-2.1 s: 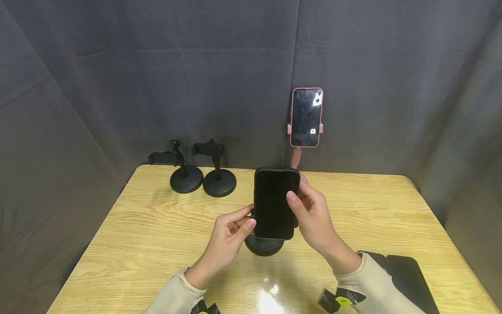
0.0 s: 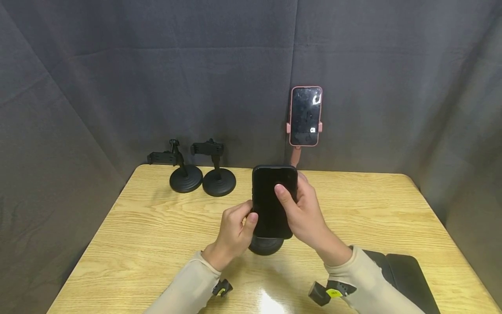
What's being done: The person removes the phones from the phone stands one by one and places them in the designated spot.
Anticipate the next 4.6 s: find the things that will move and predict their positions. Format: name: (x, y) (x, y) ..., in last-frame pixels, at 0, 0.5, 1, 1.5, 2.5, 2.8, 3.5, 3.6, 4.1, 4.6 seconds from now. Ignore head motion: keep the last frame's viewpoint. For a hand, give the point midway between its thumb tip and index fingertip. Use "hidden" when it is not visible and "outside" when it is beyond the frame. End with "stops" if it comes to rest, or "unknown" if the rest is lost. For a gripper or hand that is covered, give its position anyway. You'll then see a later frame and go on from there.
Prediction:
black smartphone: (274, 201) (274, 201) (276, 198) (275, 198) (276, 191) (276, 190) (279, 186) (279, 186) (281, 184) (283, 184)
black phone stand with round base: (266, 242) (266, 242) (266, 240) (266, 240) (266, 234) (267, 233) (266, 230) stops
right hand: (270, 180) (272, 180) (274, 178) (274, 177) (274, 170) (275, 169) (279, 164) (280, 163) (285, 162) (287, 161)

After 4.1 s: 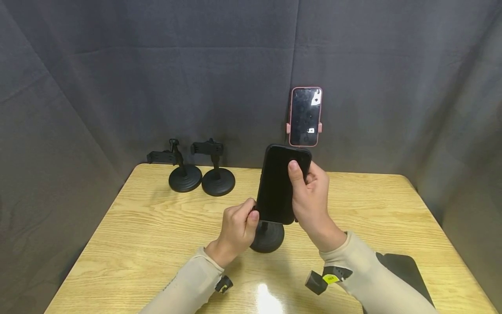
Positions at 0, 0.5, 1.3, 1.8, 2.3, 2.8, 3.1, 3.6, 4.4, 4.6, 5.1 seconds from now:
black smartphone: (282, 184) (283, 183) (312, 163) (323, 167) (333, 176) (336, 193) (334, 202) (332, 211) (329, 218) (328, 220) (328, 223)
left hand: (256, 212) (257, 212) (257, 215) (257, 214) (258, 212) (263, 205) stops
right hand: (285, 161) (287, 161) (318, 139) (328, 144) (337, 154) (339, 171) (337, 179) (333, 188) (331, 194) (330, 195) (329, 199)

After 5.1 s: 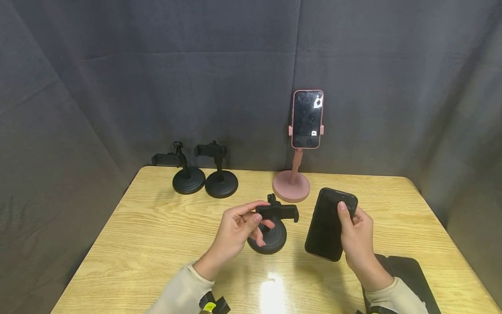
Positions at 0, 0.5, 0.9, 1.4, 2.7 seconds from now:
black smartphone: (330, 224) (331, 227) (334, 230) (335, 233) hidden
black phone stand with round base: (269, 225) (269, 225) (268, 221) (264, 205) hidden
left hand: (267, 206) (268, 206) (266, 200) (260, 186) unknown

